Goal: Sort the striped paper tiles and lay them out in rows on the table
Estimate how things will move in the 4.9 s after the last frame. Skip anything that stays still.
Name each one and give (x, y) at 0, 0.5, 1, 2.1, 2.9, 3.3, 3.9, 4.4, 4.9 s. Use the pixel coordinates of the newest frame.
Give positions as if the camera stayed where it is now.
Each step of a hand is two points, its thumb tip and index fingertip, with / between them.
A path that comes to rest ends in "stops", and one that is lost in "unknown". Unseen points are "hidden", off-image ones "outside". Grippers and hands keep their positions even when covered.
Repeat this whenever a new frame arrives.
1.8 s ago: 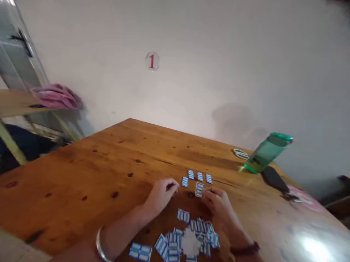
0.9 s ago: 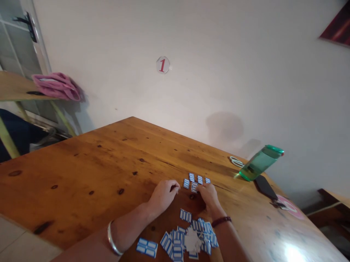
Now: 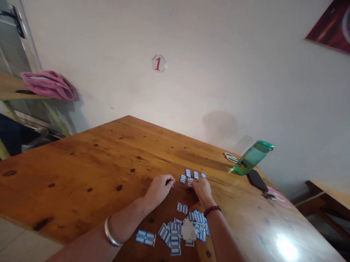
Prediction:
stack of blue-striped paper tiles: (182, 208) (182, 208) (182, 208) (182, 208) (185, 208) (166, 216) (144, 256) outside outside
left hand: (172, 181)/(176, 186) (163, 170)/(167, 170) (164, 223)/(171, 211) (181, 206)/(184, 201) (182, 210)/(187, 209) (172, 215)/(173, 218) (143, 251)/(150, 250) outside outside
right hand: (192, 179)/(193, 184) (202, 190)/(201, 190) (207, 225)/(197, 213) (224, 234)/(215, 231) (217, 239)/(209, 226) (211, 239)/(204, 227) (213, 239)/(207, 235) (198, 246)/(193, 230) outside/(177, 249)

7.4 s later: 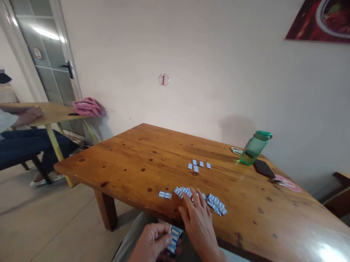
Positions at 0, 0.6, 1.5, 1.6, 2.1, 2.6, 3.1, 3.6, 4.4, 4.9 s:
stack of blue-striped paper tiles: (174, 239) (169, 236) (176, 236) (178, 236) (181, 243) (183, 244) (179, 240) (178, 242) (180, 242) (181, 237)
blue-striped paper tile: hidden hidden (201, 233) (199, 237) (183, 247) hidden hidden hidden hidden hidden
blue-striped paper tile: hidden hidden hidden hidden hidden hidden hidden hidden (198, 221) (212, 233)
left hand: (178, 234)/(179, 241) (173, 229)/(173, 235) (181, 230)/(180, 237) (182, 230)/(182, 237) (186, 234)/(188, 241) (188, 241)/(194, 247) (183, 237)/(187, 243) (182, 239)/(184, 244) (185, 239)/(185, 243) (185, 234)/(184, 236)
right hand: (184, 207)/(182, 194) (192, 227)/(188, 209) (207, 231)/(203, 229) (203, 234)/(202, 229) (189, 238)/(191, 252) (186, 236)/(193, 250) (193, 228)/(191, 221) (196, 219)/(194, 208) (200, 231)/(197, 221) (215, 236)/(213, 234)

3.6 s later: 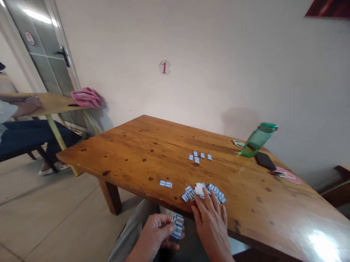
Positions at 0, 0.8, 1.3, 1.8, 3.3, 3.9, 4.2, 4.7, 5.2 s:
stack of blue-striped paper tiles: (178, 226) (180, 226) (181, 222) (183, 224) (181, 229) (185, 210) (184, 212) (185, 214) (188, 217)
blue-striped paper tile: hidden (197, 208) (210, 220) (198, 236) hidden hidden hidden hidden hidden
blue-striped paper tile: hidden hidden hidden hidden (192, 194) (196, 204) (196, 209) (198, 221) (198, 224)
left hand: (182, 224)/(183, 228) (184, 224)/(184, 227) (185, 220)/(183, 222) (189, 220)/(190, 225) (183, 228)/(183, 230) (188, 210)/(183, 215) (186, 209)/(184, 212) (190, 212)/(186, 215) (192, 216)/(188, 218)
right hand: (195, 206)/(194, 196) (199, 217)/(197, 208) (214, 222)/(212, 220) (203, 232)/(199, 222) (196, 208)/(195, 199) (204, 219)/(199, 205) (202, 219)/(198, 212) (205, 223)/(200, 222) (208, 231)/(201, 228)

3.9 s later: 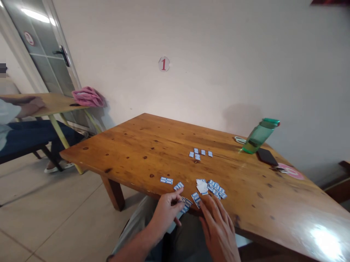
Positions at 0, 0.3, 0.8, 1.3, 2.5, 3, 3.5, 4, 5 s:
stack of blue-striped paper tiles: (185, 205) (184, 208) (185, 210) (188, 212) (190, 210) (191, 216) (192, 219) (192, 220) (195, 222)
blue-striped paper tile: (196, 199) (197, 205) (198, 216) (198, 218) (194, 208) (195, 218) hidden hidden hidden
left hand: (189, 205)/(184, 210) (186, 204)/(185, 207) (190, 207)/(186, 210) (192, 211)/(189, 213) (191, 210)/(197, 214) (196, 217)/(196, 214) (195, 215)/(197, 216) (195, 215)/(196, 216) (199, 217)/(204, 218)
right hand: (204, 214)/(199, 201) (203, 214)/(198, 207) (205, 218)/(200, 217) (208, 225)/(201, 223) (190, 228)/(187, 215) (197, 215)/(194, 220) (194, 216)/(194, 223) (195, 217)/(194, 222) (197, 217)/(195, 221)

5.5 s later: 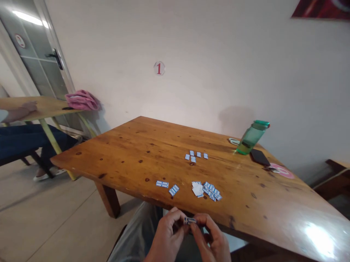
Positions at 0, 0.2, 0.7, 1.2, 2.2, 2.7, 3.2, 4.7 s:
stack of blue-striped paper tiles: (190, 221) (188, 217) (216, 199) (195, 182) (185, 190) (186, 190) (188, 190) (190, 194)
left hand: (194, 224)/(188, 232) (192, 218)/(185, 226) (175, 212)/(177, 192) (174, 194)/(176, 178) (176, 202)/(180, 185) (180, 209)/(182, 186) (182, 205)/(182, 182) (191, 201)/(186, 197)

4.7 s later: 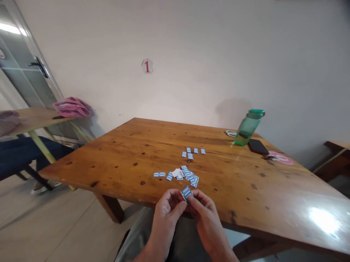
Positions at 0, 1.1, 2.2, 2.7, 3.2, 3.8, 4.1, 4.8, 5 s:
stack of blue-striped paper tiles: (186, 194) (188, 206) (201, 152) (198, 155) (199, 158) stops
left hand: (187, 201)/(183, 197) (187, 206)/(184, 207) (171, 145)/(172, 145) (163, 146)/(164, 146) stops
right hand: (189, 195)/(188, 199) (189, 199)/(192, 210) (202, 152)/(206, 155) (200, 153)/(202, 156) (201, 156)/(200, 159) (202, 157)/(201, 160) (201, 157)/(201, 160) (201, 157)/(200, 157) (201, 157)/(199, 158)

